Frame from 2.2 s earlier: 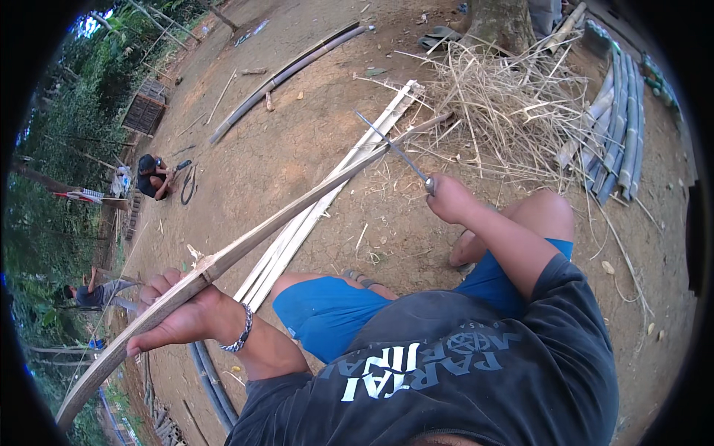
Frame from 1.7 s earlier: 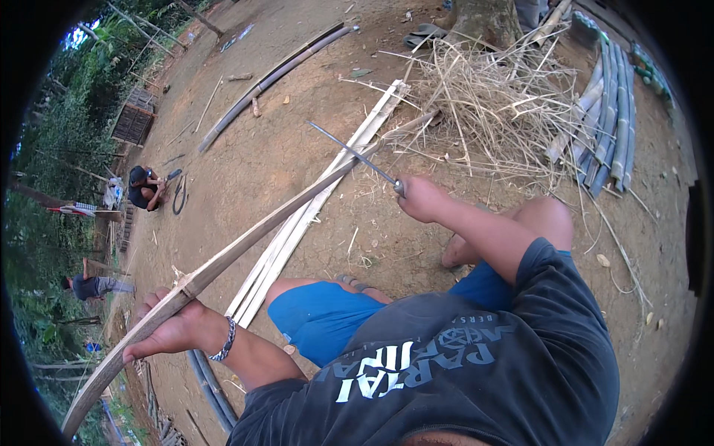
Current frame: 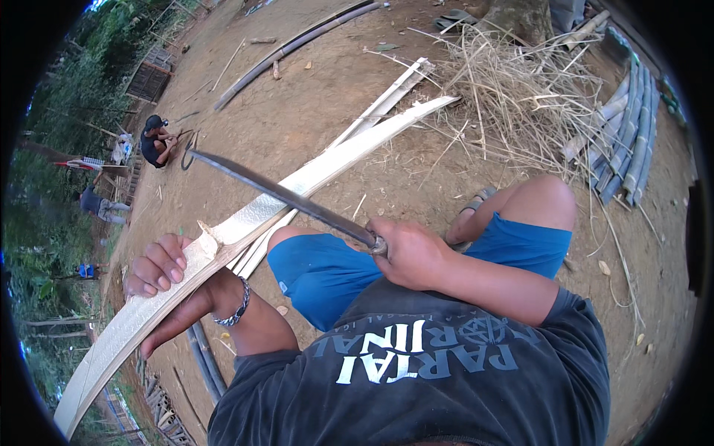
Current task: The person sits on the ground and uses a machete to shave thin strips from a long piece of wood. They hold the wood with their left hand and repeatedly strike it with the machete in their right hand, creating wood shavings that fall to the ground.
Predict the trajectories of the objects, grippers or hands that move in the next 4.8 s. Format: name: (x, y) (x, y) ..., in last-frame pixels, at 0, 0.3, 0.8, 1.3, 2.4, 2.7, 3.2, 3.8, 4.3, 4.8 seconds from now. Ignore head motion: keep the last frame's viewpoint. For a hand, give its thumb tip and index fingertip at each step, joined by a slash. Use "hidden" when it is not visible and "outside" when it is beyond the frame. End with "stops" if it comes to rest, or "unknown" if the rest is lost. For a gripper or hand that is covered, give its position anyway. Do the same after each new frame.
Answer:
machete: (299, 202) (291, 226) (410, 132) (408, 130) (392, 133) (385, 116) (290, 183) (415, 138) (375, 137) (353, 132)
long split bamboo strip: (245, 223) (261, 221) (259, 203) (262, 198) (207, 194) (190, 148) (230, 181) (257, 169) (248, 176) (241, 162)
left hand: (151, 364)/(157, 294) (156, 379)/(157, 300) (145, 361)/(149, 287) (135, 339)/(146, 278) (47, 325)/(64, 277) (70, 248)/(78, 175) (118, 290)/(147, 212) (118, 301)/(151, 220) (117, 284)/(152, 217) (69, 267)/(115, 218)
right hand: (377, 253)/(377, 235) (392, 256)/(391, 242) (427, 184)/(426, 177) (430, 176)/(430, 169) (415, 172)/(417, 160) (397, 163)/(402, 152) (373, 211)/(372, 199) (423, 187)/(422, 181) (406, 186)/(406, 180) (390, 182)/(389, 176)

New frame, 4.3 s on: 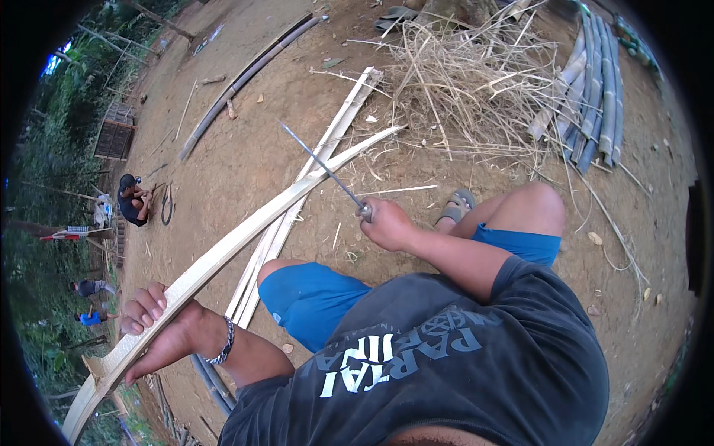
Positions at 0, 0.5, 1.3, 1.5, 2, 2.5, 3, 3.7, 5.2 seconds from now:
machete: (331, 175) (307, 179) (380, 149) (320, 159) (296, 165) (306, 165) (331, 159) (411, 146) (276, 233)
long split bamboo strip: (212, 262) (202, 251) (201, 217) (207, 226) (206, 224) (217, 230) (214, 234) (203, 224) (214, 284)
left hand: (134, 382)/(143, 322) (93, 382)/(113, 328) (49, 329)/(78, 297) (55, 334)/(79, 296) (48, 304)/(76, 276) (48, 328)/(72, 298) (46, 323)/(74, 299) (39, 290)/(65, 262) (170, 387)/(171, 331)
right hand: (373, 218)/(371, 211) (354, 221)/(352, 214) (395, 178)/(397, 180) (364, 185)/(366, 185) (349, 189)/(345, 184) (361, 188)/(360, 185) (381, 177)/(379, 176) (424, 170)/(426, 171) (350, 249)/(347, 238)

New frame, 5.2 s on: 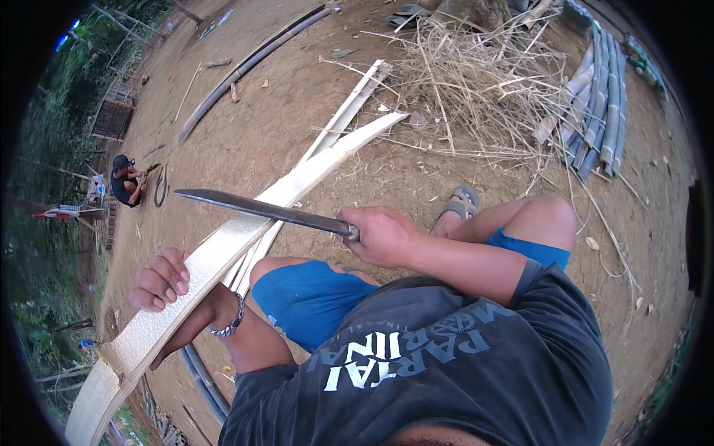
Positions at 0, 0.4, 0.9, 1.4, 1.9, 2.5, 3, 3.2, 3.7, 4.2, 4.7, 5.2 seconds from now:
machete: (279, 212) (291, 204) (277, 208) (304, 174) (343, 159) (386, 150) (375, 149) (400, 151) (404, 171) (418, 185) (413, 184) (421, 180)
long split bamboo strip: (212, 259) (210, 254) (196, 242) (207, 235) (199, 237) (191, 239) (187, 241) (183, 240) (201, 231) (165, 262) (155, 321) (155, 359)
left hand: (155, 376)/(160, 309) (124, 408)/(122, 343) (66, 392)/(69, 332) unknown
right hand: (356, 232)/(353, 220) (358, 226)/(355, 219) (355, 211)/(352, 207) (360, 199)/(359, 195) (375, 193)/(375, 191) (401, 179)/(402, 179) (404, 171)/(405, 173) (417, 176)/(421, 178) (396, 197)/(398, 199) (412, 201)/(414, 205) (405, 200)/(406, 203) (414, 197)/(415, 199)

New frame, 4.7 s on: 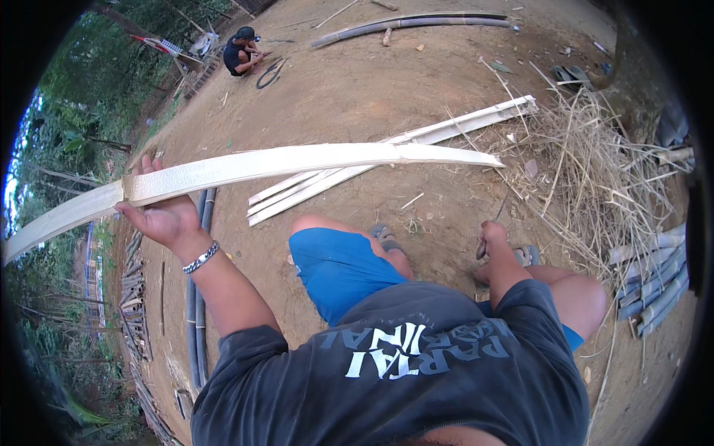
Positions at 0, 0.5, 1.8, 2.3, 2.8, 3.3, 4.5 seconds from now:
machete: (498, 216) (506, 219) (511, 140) (418, 142) (371, 171) (361, 182) (452, 159)
long split bamboo strip: (218, 171) (190, 203) (293, 130) (325, 173) (331, 209) (342, 213) (363, 201)
left hand: (117, 205)/(133, 167) (98, 241)/(126, 193) (163, 175)/(171, 130) (233, 246)/(203, 183) (278, 270)/(243, 222) (298, 259)/(264, 222) (307, 261)/(271, 223)
right hand: (483, 224)/(482, 227) (491, 228)/(490, 230) (488, 183)/(494, 184) (437, 216)/(447, 208) (419, 249)/(422, 232) (430, 249)/(432, 238) (462, 225)/(465, 219)

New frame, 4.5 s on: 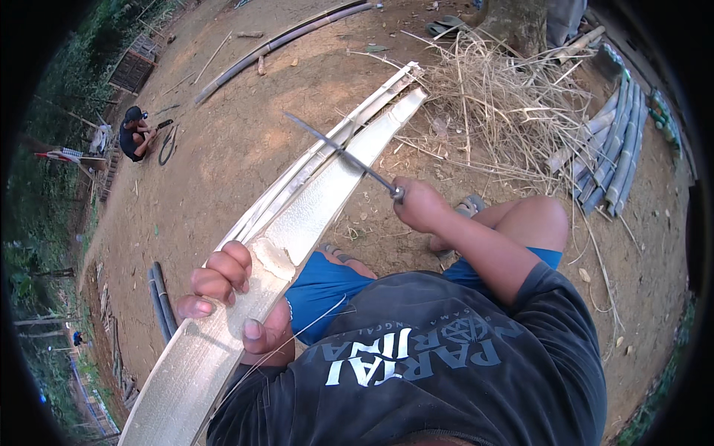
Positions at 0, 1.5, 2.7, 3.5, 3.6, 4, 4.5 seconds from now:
machete: (353, 159) (297, 164) (366, 131) (260, 160) (314, 140) (339, 136) (389, 128)
long split bamboo strip: (279, 248) (221, 232) (204, 208) (197, 171) (208, 161) (233, 155) (248, 137)
left hand: (258, 327)/(210, 307) (128, 358)/(98, 326) (143, 332)/(117, 244) (84, 245)/(72, 197) (88, 250)/(70, 194) (93, 248)/(73, 197) (82, 191)/(69, 161)
right hand: (391, 214)/(390, 207) (356, 209)/(357, 198) (392, 163)/(397, 161) (339, 199)/(341, 185) (371, 179)/(372, 172) (385, 175)/(385, 172) (398, 159)/(399, 158)

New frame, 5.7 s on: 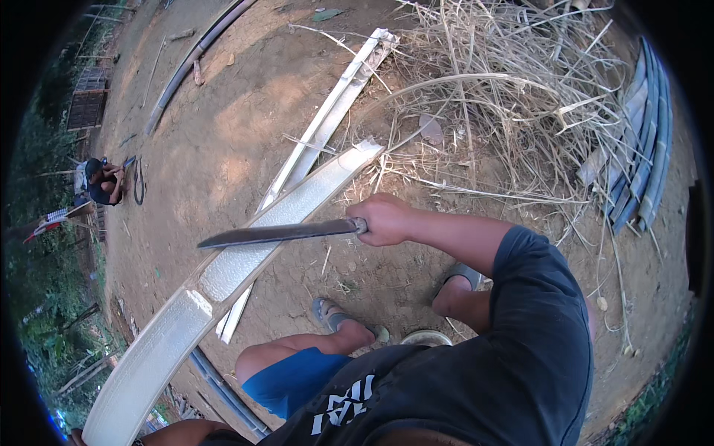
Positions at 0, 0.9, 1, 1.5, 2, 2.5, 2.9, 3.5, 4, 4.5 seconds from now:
machete: (292, 231) (396, 170) (393, 189) (407, 235) (394, 241) (396, 246) (330, 327) outside outside outside
long split bamboo strip: hidden hidden (178, 355) (147, 402) (181, 438) outside outside outside outside outside
right hand: (363, 230)/(359, 222) (388, 206)/(391, 209) (384, 225)/(387, 227) (402, 267)/(404, 270) (399, 277)/(402, 279) (399, 276)/(403, 276) (368, 374)/(378, 356) outside outside outside

